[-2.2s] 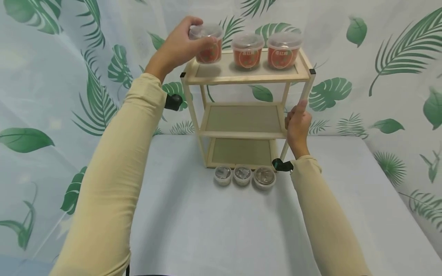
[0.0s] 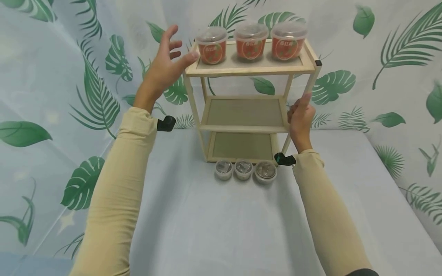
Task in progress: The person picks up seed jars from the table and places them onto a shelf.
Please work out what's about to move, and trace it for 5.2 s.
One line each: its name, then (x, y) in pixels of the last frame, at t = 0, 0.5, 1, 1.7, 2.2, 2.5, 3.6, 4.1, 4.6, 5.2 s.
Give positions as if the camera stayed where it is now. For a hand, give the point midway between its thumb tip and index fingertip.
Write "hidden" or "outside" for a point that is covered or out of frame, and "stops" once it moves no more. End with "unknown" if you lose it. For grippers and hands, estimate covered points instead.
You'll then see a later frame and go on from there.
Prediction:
small seed jar with yellow label: (224, 169) (224, 169) (224, 169) (224, 169) (224, 169) (224, 169) (222, 168) (220, 166) (222, 156) (228, 140)
left hand: (193, 42) (194, 73) (196, 105) (211, 142) (224, 157) (227, 162) (232, 164) (230, 162) (232, 152) (237, 136)

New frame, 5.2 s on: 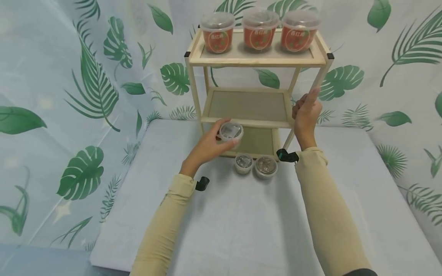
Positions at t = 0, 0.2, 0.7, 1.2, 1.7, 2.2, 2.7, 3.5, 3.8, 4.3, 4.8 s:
small seed jar with yellow label: (231, 134) (232, 126) (242, 109) (250, 103) (266, 100) (275, 101) (280, 102) stops
left hand: (240, 130) (242, 124) (251, 103) (258, 99) (274, 95) (284, 96) (288, 95) (289, 93) (285, 90) (275, 92) (259, 118)

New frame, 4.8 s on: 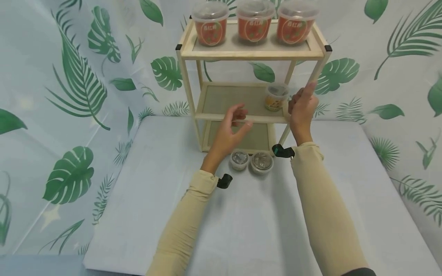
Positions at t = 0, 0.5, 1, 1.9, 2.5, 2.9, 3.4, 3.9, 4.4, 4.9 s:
small seed jar with yellow label: (239, 160) (239, 160) (239, 160) (239, 159) (241, 151) (246, 144) (251, 133) (254, 117) (254, 96) (255, 86)
left hand: (255, 113) (248, 139) (249, 154) (248, 155) (251, 149) (255, 140) (260, 129) (262, 114) (263, 91) (264, 78)

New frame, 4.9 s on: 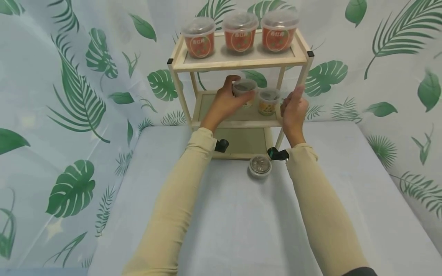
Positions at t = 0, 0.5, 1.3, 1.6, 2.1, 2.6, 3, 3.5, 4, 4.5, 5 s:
small seed jar with yellow label: (244, 92) (243, 99) stops
left hand: (254, 85) (253, 90) (254, 94) (252, 92) (246, 86) (240, 94) (243, 110) (251, 133) (256, 146) (260, 156) (264, 163)

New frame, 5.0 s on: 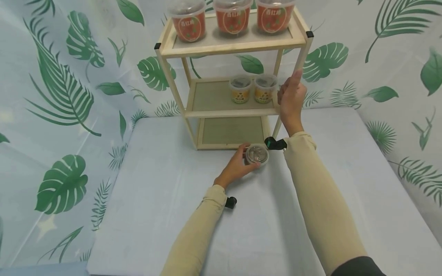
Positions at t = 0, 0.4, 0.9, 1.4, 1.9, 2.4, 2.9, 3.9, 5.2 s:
wider clear jar of brown seeds: (257, 156) (257, 156) (257, 156) (256, 157) (252, 155) (247, 144) (241, 132) (215, 96) (210, 89)
left hand: (262, 154) (263, 154) (264, 154) (264, 154) (260, 151) (254, 140) (248, 128) (223, 90) (216, 84)

